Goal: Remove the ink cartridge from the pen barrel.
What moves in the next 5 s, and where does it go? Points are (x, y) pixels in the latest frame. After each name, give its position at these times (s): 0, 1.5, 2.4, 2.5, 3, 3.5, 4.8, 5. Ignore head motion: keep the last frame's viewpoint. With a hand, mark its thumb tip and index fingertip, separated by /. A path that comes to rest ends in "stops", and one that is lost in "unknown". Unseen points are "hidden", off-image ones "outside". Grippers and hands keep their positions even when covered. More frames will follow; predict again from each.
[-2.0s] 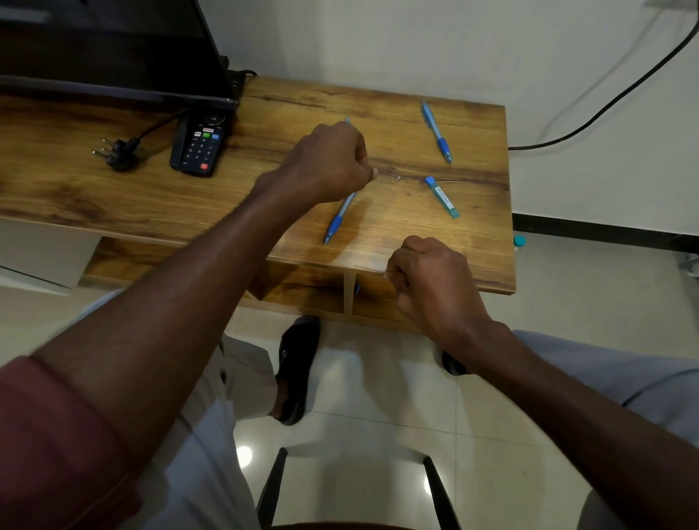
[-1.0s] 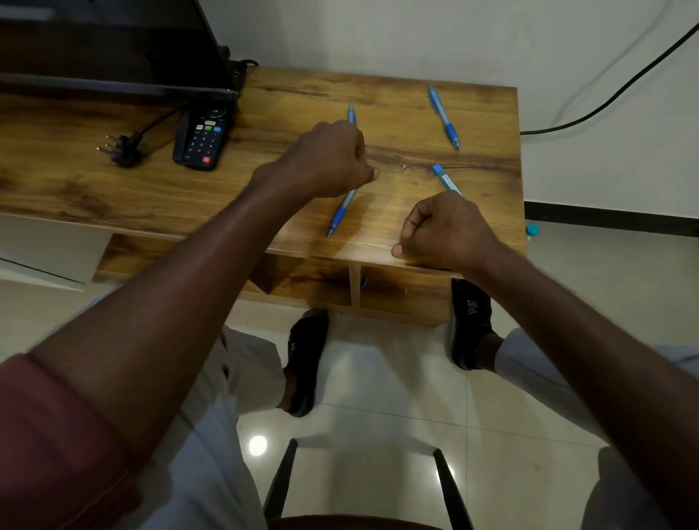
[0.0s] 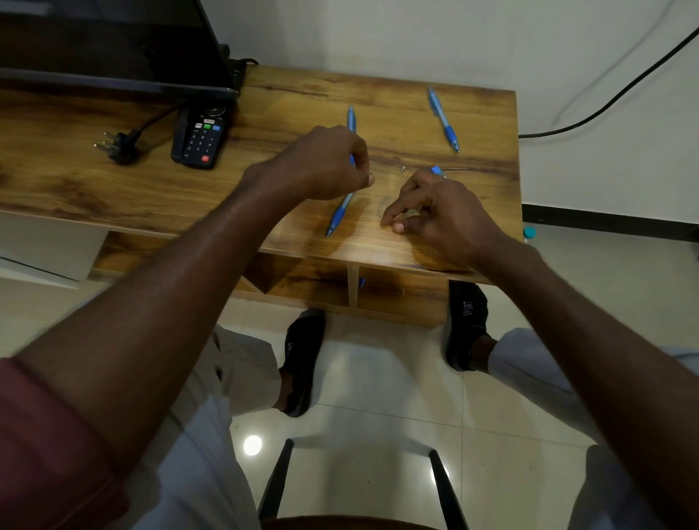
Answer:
thin pencil lead: hidden (397, 250) (400, 249) (405, 249) (419, 247) (419, 250) (423, 153) (418, 136)
left hand: (373, 175)/(365, 170) (389, 220)/(379, 206) (397, 201)/(388, 175) (396, 201)/(386, 175) (396, 198)/(387, 174) (404, 206)/(400, 183) (410, 110)/(409, 144) (410, 108)/(409, 136)
right hand: (395, 229)/(382, 216) (415, 251)/(417, 268) (391, 267)/(384, 278) (391, 269)/(385, 277) (407, 268)/(391, 286) (418, 269)/(407, 281) (430, 149)/(423, 161) (424, 135)/(418, 149)

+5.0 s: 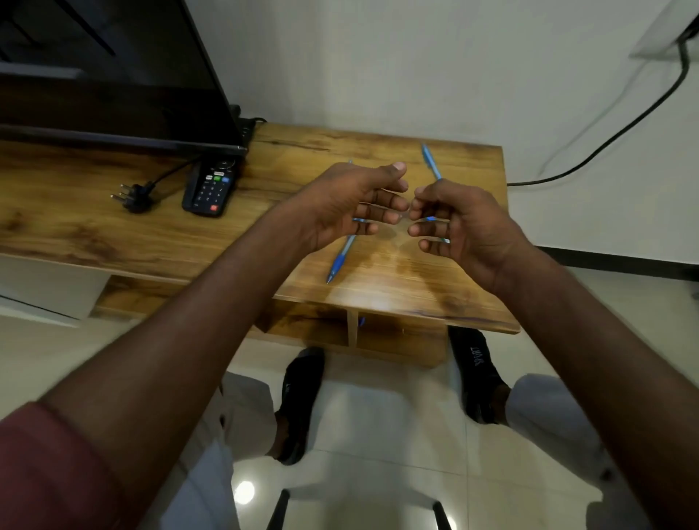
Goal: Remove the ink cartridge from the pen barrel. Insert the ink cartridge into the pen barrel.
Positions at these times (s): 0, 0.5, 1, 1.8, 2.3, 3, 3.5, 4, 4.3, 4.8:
blue mechanical pencil: (345, 250) (345, 250) (345, 250) (345, 250) (351, 240) (391, 202) (404, 194) stops
thin pencil lead: (413, 193) (404, 182) (398, 173) hidden hidden hidden hidden (457, 136) (457, 139) (449, 147)
left hand: (405, 169)/(404, 192) (398, 172)/(401, 184) (399, 171)/(400, 183) (369, 204)/(351, 214) (363, 228)/(351, 226) (397, 173)/(410, 169) (426, 175)/(428, 166) (426, 181)/(420, 166) stops
right hand: (419, 193)/(413, 205) (410, 181)/(403, 189) (402, 178)/(402, 173) (415, 179)/(414, 178) (413, 179)/(413, 179) (445, 157)/(444, 160) (461, 146)/(459, 148) (458, 138)/(453, 140) (460, 139)/(454, 142) (457, 143)/(451, 147)

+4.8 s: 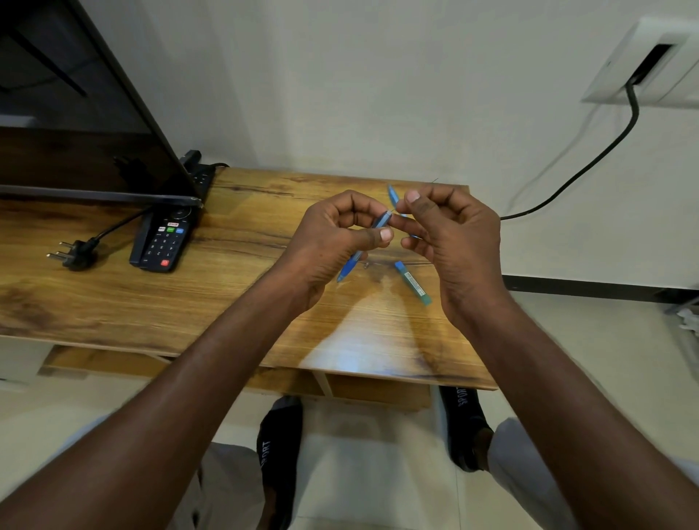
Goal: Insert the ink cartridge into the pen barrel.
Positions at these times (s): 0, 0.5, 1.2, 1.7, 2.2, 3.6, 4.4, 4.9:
blue mechanical pencil: (365, 246) (365, 249) (355, 249) (313, 255) (317, 255) (346, 248) (346, 251) (355, 243)
tiny pencil eraser plug: (366, 263) (366, 263) (366, 263) (366, 263) hidden (380, 205) (375, 214) (375, 224)
left hand: (387, 236)/(382, 220) (388, 240)/(383, 224) (380, 233)/(376, 215) (331, 225)/(330, 201) (338, 227)/(332, 213) (375, 233)/(371, 220) (372, 241)/(368, 226) (372, 247)/(367, 234)
right hand: (415, 196)/(410, 199) (400, 210)/(397, 213) (401, 206)/(396, 206) (377, 247)/(374, 240) (372, 253)/(360, 249) (391, 206)/(389, 190) (387, 214)/(380, 209) (384, 224)/(376, 213)

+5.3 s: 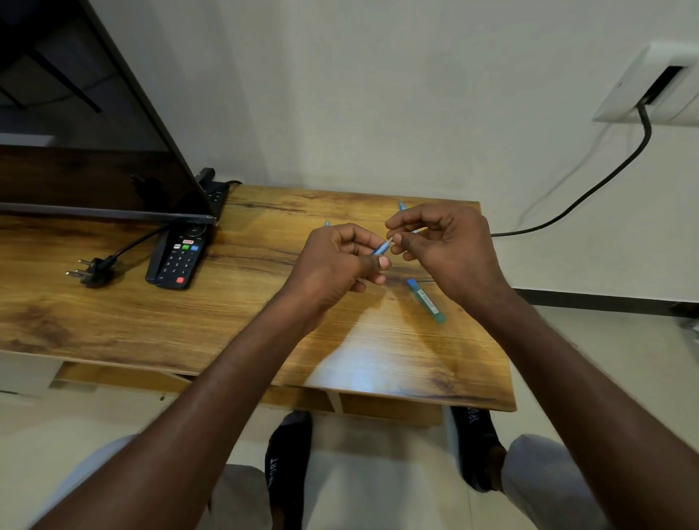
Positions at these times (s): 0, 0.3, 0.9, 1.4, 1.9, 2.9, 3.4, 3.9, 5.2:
blue mechanical pencil: (370, 260) (371, 260) (354, 280) (337, 268) (295, 265) (346, 273) (353, 273) (351, 271) (395, 250)
blue mechanical pencil: (327, 224) (327, 224) (327, 224) (327, 224) (327, 224) hidden hidden hidden (355, 260)
tiny pencil eraser plug: (391, 239) (390, 240) (380, 241) (359, 223) (304, 217) hidden hidden hidden hidden
small translucent pencil cap: hidden hidden hidden hidden (336, 281) (381, 231) (384, 232) (379, 238) (419, 225)
left hand: (385, 264)/(381, 250) (385, 265)/(379, 253) (376, 261)/(375, 254) (354, 243)/(356, 221) (307, 233)/(306, 218) (369, 253)/(370, 247) (373, 254)/(376, 248) (367, 253)/(370, 249) (355, 275)/(348, 265)
right hand: (400, 234)/(391, 224) (401, 233)/(390, 223) (394, 240)/(380, 225) (392, 224)/(380, 211) (340, 276)/(329, 269) (392, 229)/(387, 223) (392, 230)/(387, 225) (386, 234)/(380, 232) (419, 223)/(414, 218)

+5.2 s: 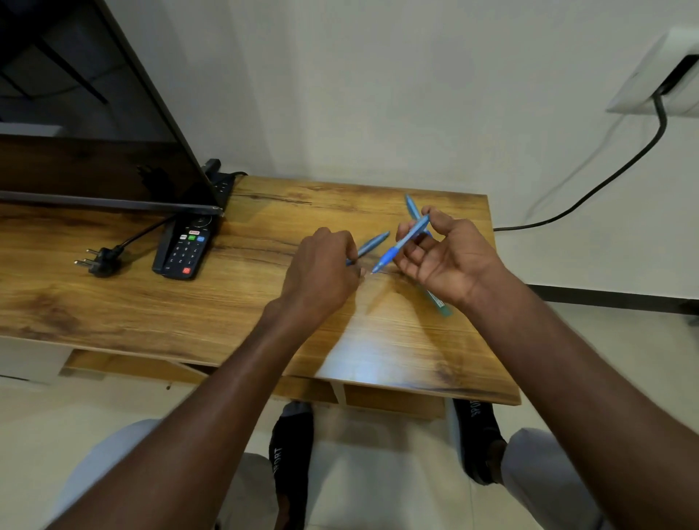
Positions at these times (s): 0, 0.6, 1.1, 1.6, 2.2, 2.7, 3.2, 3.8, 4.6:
blue mechanical pencil: (401, 243) (411, 251) (395, 234) (421, 242) (436, 234) (440, 230) (445, 229) (436, 228) (443, 224)
blue mechanical pencil: (362, 251) (325, 235) (321, 246) stops
small translucent pencil cap: (426, 217) (430, 201) (413, 183) (448, 193) (475, 192) (478, 188) (486, 188) (468, 181) (482, 179)
left hand: (360, 267)/(354, 257) (333, 266)/(322, 250) (320, 265)/(299, 251) (372, 257)/(367, 240) (355, 268)/(367, 260) (352, 273)/(364, 261) (371, 265)/(365, 266) stops
right hand: (426, 215)/(421, 211) (425, 189)/(401, 209) (438, 174)/(378, 200) (450, 169)/(440, 235) (465, 178)/(461, 228) (468, 177)/(464, 223) (476, 176)/(469, 224) (468, 175)/(457, 220) (481, 179)/(466, 219)

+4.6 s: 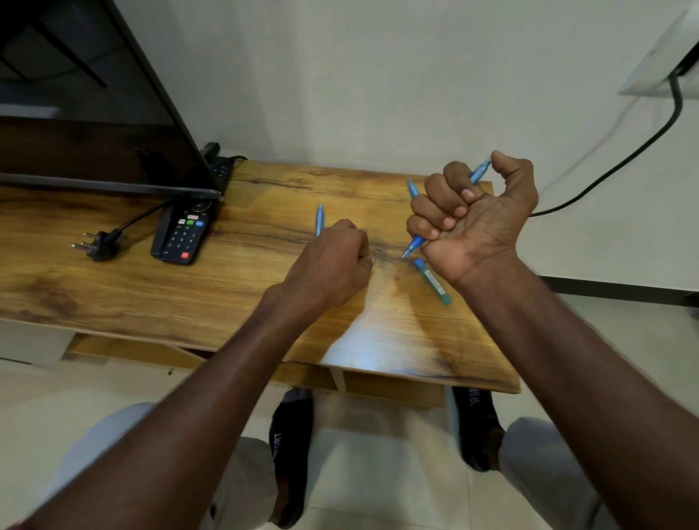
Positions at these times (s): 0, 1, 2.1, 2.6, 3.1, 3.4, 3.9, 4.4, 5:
blue mechanical pencil: (447, 209) (449, 206) (450, 209) (449, 206) (449, 204) (460, 208) (473, 207) stops
small translucent pencil cap: (488, 162) (493, 162) (492, 162) (492, 160) (492, 157) (506, 168) (522, 173) stops
left hand: (372, 254)/(366, 253) (372, 253)/(366, 252) (374, 253)/(366, 253) (373, 253)/(366, 253) (373, 254)/(367, 253) (384, 247)/(392, 246) (410, 259)/(428, 244) stops
right hand: (488, 162)/(471, 203) (490, 159)/(474, 198) (489, 158)/(474, 199) (484, 151)/(472, 193) (490, 150)/(470, 192) (500, 160)/(487, 197) (515, 164)/(506, 196) stops

